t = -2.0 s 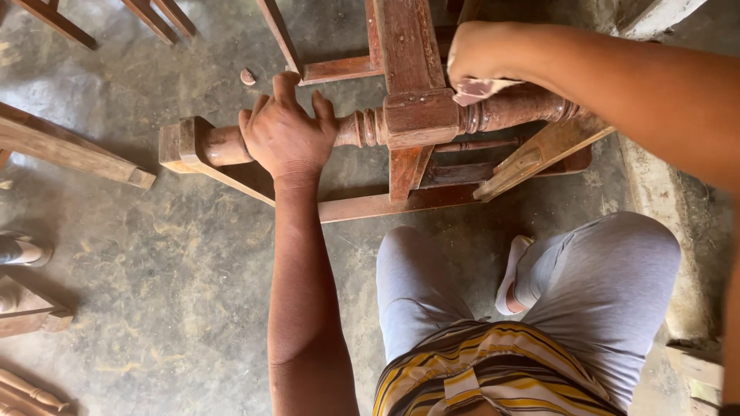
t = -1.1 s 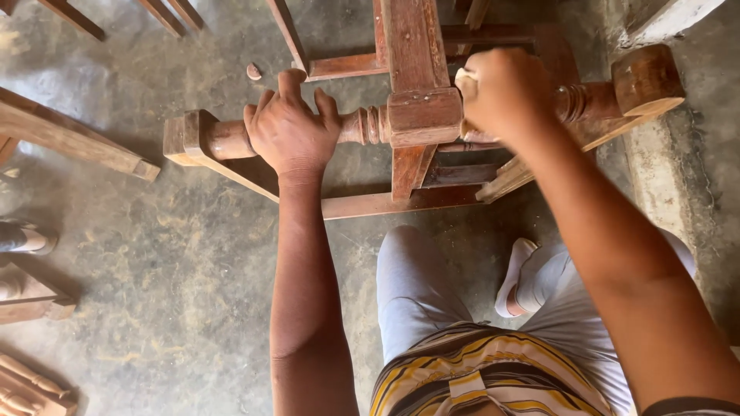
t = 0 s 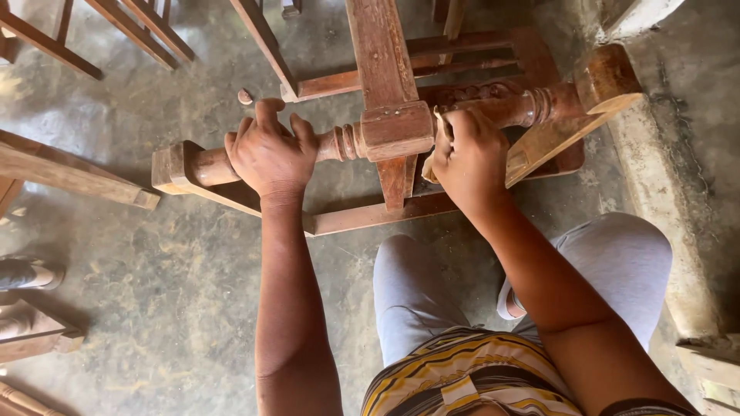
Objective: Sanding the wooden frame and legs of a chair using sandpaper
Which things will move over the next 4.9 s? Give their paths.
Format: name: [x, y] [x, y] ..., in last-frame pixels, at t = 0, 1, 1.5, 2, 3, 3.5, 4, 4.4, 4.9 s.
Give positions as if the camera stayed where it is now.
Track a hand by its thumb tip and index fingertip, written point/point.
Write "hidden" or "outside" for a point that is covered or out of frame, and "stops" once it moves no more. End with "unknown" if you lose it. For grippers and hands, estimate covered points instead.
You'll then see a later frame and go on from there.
worn piece of sandpaper: [438, 147] [436, 165] [430, 149] [425, 149] [436, 129] [431, 148] [443, 160] [440, 197] [435, 175]
right hand: [441, 120]/[447, 124] [442, 137]/[440, 137] [436, 130]/[436, 127] [435, 122]/[431, 125] [447, 104]/[443, 105] [436, 122]/[437, 117] [451, 136]/[448, 133] [442, 178]/[441, 184] [444, 159]/[438, 156]

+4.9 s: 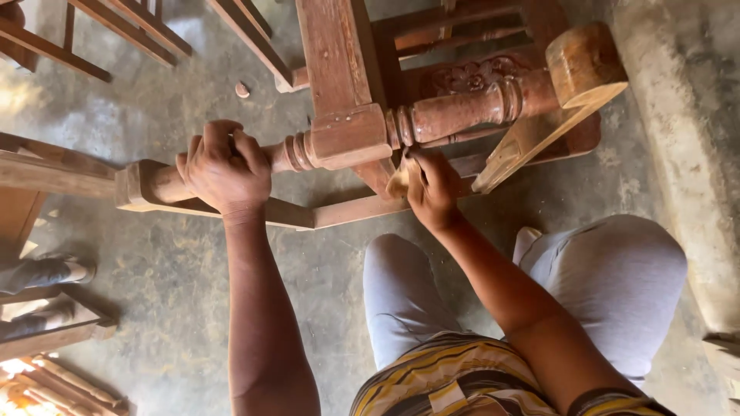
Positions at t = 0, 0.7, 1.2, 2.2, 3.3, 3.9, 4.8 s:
wooden armchair with carved back: [349, 134] [355, 137] [347, 146] [334, 150] [341, 152] [344, 148] [342, 143]
worn piece of sandpaper: [402, 177] [394, 168] [411, 145] [432, 96] [394, 166] [412, 204] [419, 193]
left hand: [242, 135]/[239, 134] [241, 141]/[239, 142] [235, 151]/[237, 153] [223, 154]/[225, 154] [225, 161]/[227, 162] [232, 158]/[230, 159] [229, 153]/[232, 153]
right hand: [410, 159]/[404, 156] [399, 146]/[399, 143] [419, 115]/[420, 128] [415, 93]/[420, 78] [396, 132]/[400, 134] [420, 187]/[419, 183] [407, 159]/[410, 166]

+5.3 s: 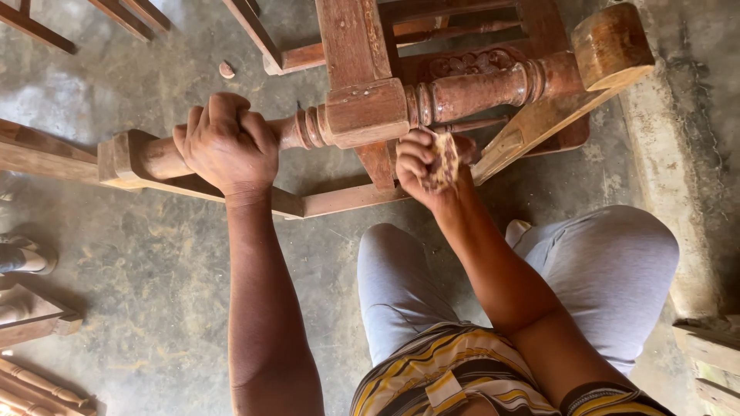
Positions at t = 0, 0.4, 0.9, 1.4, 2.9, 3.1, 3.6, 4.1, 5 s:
wooden armchair with carved back: [368, 111] [366, 111] [367, 119] stops
worn piece of sandpaper: [442, 161] [444, 148] [422, 96] [424, 91] [438, 102] [433, 104] [433, 98] [443, 95] [451, 169]
left hand: [244, 115]/[246, 116] [241, 114]/[242, 117] [243, 120]/[251, 123] [241, 122]/[252, 125] [245, 127]/[251, 131] [248, 130]/[253, 134] [245, 128]/[251, 132] [242, 130]/[250, 132] [239, 127]/[245, 133]
right hand: [455, 136]/[436, 132] [450, 122]/[432, 126] [423, 106]/[421, 120] [419, 97]/[418, 114] [447, 93]/[439, 104] [431, 108]/[426, 120] [432, 104]/[424, 115] [441, 93]/[437, 109] [456, 140]/[438, 135]

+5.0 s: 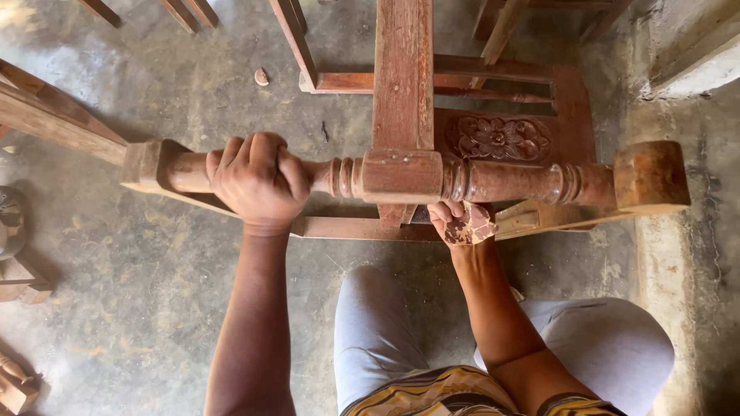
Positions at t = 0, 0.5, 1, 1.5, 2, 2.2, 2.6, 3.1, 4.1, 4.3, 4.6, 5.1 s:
wooden armchair with carved back: [402, 172] [399, 173] [405, 165] [402, 169] [397, 168] [394, 170] [396, 174] [400, 169] [397, 164] [361, 149] [347, 140] [351, 160]
worn piece of sandpaper: [471, 225] [472, 211] [480, 198] [512, 215] [473, 229] [465, 211] [483, 198] [500, 149] [489, 161] [536, 156] [624, 255] [511, 254]
left hand: [279, 150]/[283, 155] [271, 153]/[274, 162] [271, 142]/[274, 151] [271, 150]/[272, 158] [262, 151]/[263, 150] [258, 151]/[258, 158] [263, 153]/[261, 159] [262, 153]/[262, 156] [262, 144]/[263, 153] [231, 119]/[234, 135] [211, 92]/[219, 89] [497, 277]/[494, 259]
right hand: [482, 198]/[465, 190] [473, 184]/[461, 184] [491, 154]/[479, 156] [497, 192]/[495, 206] [486, 194]/[490, 189] [479, 163]/[483, 173] [470, 191]/[477, 185] [488, 135]/[472, 118] [478, 138]/[467, 135] [520, 124]/[517, 122] [637, 261]/[640, 236] [511, 256]/[521, 236]

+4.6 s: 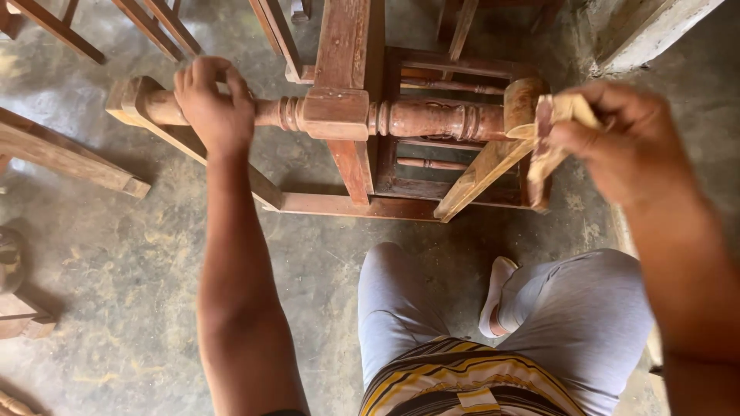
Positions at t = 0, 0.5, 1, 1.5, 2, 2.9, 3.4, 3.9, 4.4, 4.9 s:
worn piece of sandpaper: [555, 136] [481, 176] [494, 185] [490, 192] [476, 210] [469, 211] [438, 180] [462, 126] [474, 121] [474, 120]
left hand: [225, 77]/[231, 73] [471, 192]/[466, 176] [484, 196]/[489, 186] [471, 211]/[452, 159] [459, 220]/[449, 179] [471, 204]/[463, 179] [444, 165]/[440, 167] [462, 125]/[460, 131] [474, 111]/[472, 123] [478, 111]/[474, 121]
right hand: [565, 138]/[562, 118] [483, 180]/[489, 165] [507, 178]/[504, 183] [526, 181]/[529, 195] [494, 194]/[501, 178] [476, 201]/[470, 195] [512, 165]/[524, 147] [539, 118]/[521, 81] [535, 122]/[522, 82] [537, 125]/[526, 83]

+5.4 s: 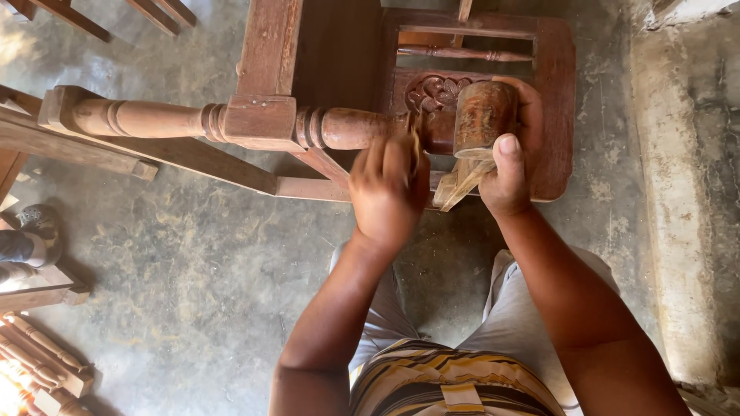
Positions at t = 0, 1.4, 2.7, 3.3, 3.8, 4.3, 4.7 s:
wooden armchair with carved back: [264, 119] [254, 129] [264, 119] [265, 120] [264, 119] [257, 114] [359, 129]
worn piece of sandpaper: [414, 143] [412, 183] [408, 133] [385, 127] [400, 158] [381, 135] [388, 95]
left hand: [414, 150]/[411, 144] [404, 166]/[409, 166] [413, 96]/[414, 96] [390, 125]/[384, 126] [406, 109]/[401, 115] [403, 102]/[405, 84] [412, 102]/[410, 93]

